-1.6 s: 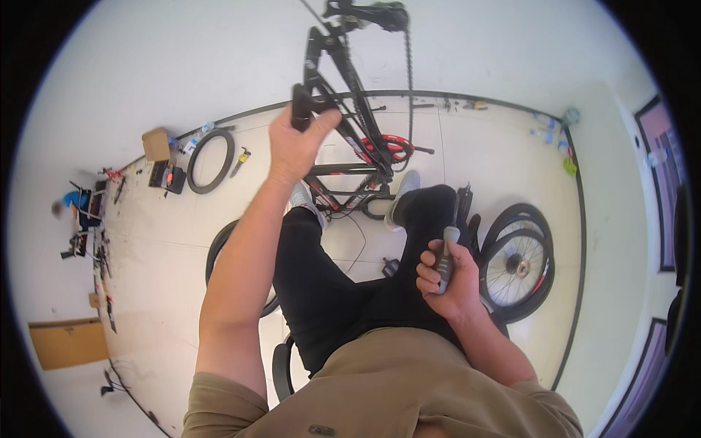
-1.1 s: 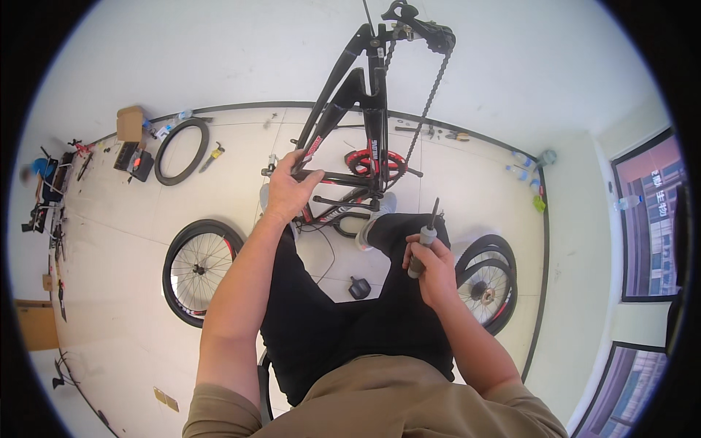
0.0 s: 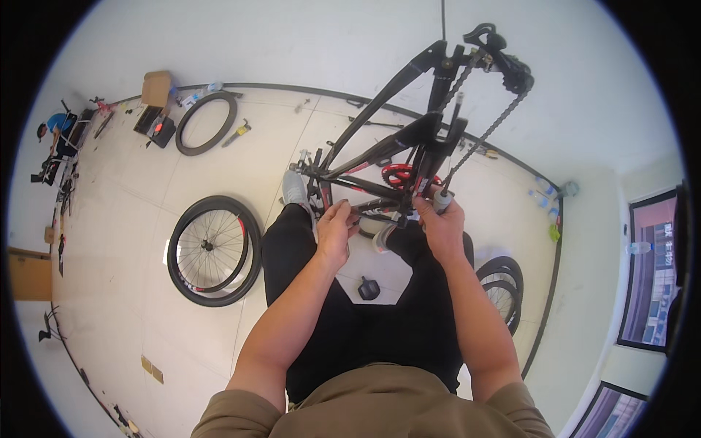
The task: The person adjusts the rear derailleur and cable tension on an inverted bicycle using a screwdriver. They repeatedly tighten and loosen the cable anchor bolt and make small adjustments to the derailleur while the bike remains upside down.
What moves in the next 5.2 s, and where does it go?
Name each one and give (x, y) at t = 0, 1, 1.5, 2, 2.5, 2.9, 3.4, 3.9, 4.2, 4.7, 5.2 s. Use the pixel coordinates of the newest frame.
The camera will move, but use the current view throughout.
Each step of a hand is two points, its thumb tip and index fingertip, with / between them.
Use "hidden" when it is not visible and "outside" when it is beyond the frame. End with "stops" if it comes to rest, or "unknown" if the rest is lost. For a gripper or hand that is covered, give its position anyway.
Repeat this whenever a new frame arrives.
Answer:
gray-handled screwdriver: (442, 198) (451, 197) (438, 190) (452, 208) (412, 206) (422, 209) (431, 211) (432, 212) (418, 216) (383, 229) (402, 218)
black and red bicycle frame: (389, 164) (390, 168) (389, 170) (384, 167) (366, 164) (365, 162) (360, 161) (359, 159) (341, 166) (338, 159) (343, 157)
black cable housing with silver tip: (449, 142) (470, 147) (444, 143) (442, 149) (357, 146) (361, 158) (362, 152) (356, 150) (336, 154) (325, 150) (345, 153)
left hand: (347, 205)/(349, 205) (352, 204)/(350, 202) (353, 204)/(351, 202) (348, 205)/(346, 203) (337, 207)/(336, 205) (334, 203)/(334, 201) (336, 204)/(335, 200) (335, 203)/(335, 199) (329, 203)/(330, 200) (319, 201)/(320, 200) (321, 203)/(321, 203)
right hand: (414, 200)/(418, 190) (427, 191)/(430, 190) (421, 190)/(423, 185) (431, 204)/(428, 199) (402, 207)/(406, 205) (411, 212)/(416, 212) (420, 206)/(423, 207) (417, 207)/(420, 208) (404, 217)/(410, 215) (370, 229)/(374, 230) (391, 216)/(407, 206)

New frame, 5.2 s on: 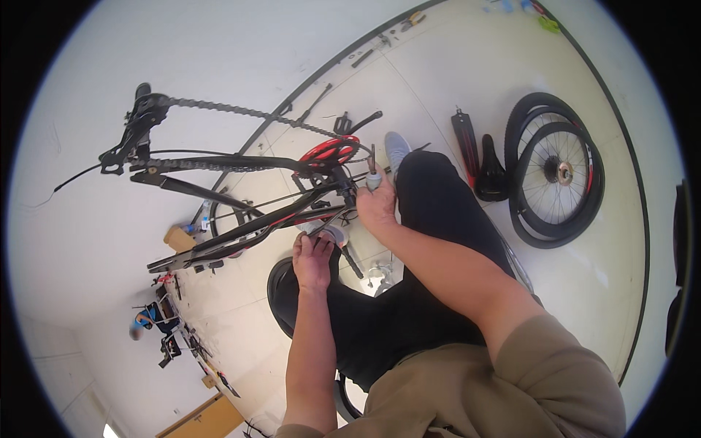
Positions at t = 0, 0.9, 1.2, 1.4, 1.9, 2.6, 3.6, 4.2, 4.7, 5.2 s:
gray-handled screwdriver: (373, 180) (372, 186) (375, 184) (372, 183) (373, 183) (377, 179) (393, 167) (278, 163) (348, 148) (328, 153)
black and red bicycle frame: (279, 195) (281, 194) (282, 189) (282, 190) (283, 191) (241, 228) (236, 246) (234, 253) (235, 247) (236, 245)
black cable housing with silver tip: (268, 201) (256, 201) (251, 197) (248, 197) (248, 193) (260, 196) (278, 140) (237, 178) (312, 138) (295, 137)
left hand: (303, 236)/(307, 232) (306, 235)/(308, 230) (307, 235)/(309, 229) (308, 235)/(308, 229) (244, 279)/(218, 277) (196, 227)/(193, 219) (196, 182)/(214, 181) (208, 202)/(219, 178) (203, 198)/(211, 166) (199, 193)/(203, 182)
right hand: (360, 190)/(369, 164) (367, 200)/(366, 179) (358, 195)/(359, 183) (352, 195)/(357, 185) (353, 196)/(360, 185) (357, 191)/(364, 179) (372, 177)/(374, 164) (253, 179)/(265, 182) (314, 169)/(331, 173) (345, 156)/(314, 133)

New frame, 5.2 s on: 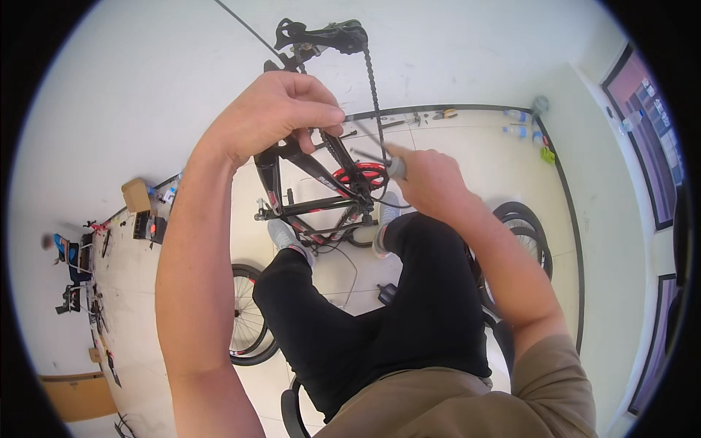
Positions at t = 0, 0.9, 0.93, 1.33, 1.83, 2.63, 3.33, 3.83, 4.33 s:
gray-handled screwdriver: (395, 168) (379, 146) (375, 146) (358, 159) (410, 144) (399, 159) (378, 162) (357, 163) (362, 151)
black cable housing with silver tip: (378, 142) (355, 102) (353, 101) (339, 146) (388, 106) (356, 129) (395, 187) (385, 192) (342, 141)
left hand: (343, 116)/(335, 114) (341, 110)/(332, 111) (341, 110)/(332, 112) (339, 110)/(331, 113) (340, 108)/(331, 109) (334, 100)/(330, 83) (332, 105)/(332, 90) (331, 106)/(331, 91) (335, 101)/(333, 88)
right hand: (408, 176)/(393, 149) (356, 149)/(359, 115) (353, 149)/(357, 115) (339, 159)/(334, 130) (387, 144)/(388, 101) (399, 157)/(370, 129) (403, 162)/(400, 162) (378, 164)/(379, 163) (350, 169)/(362, 159)

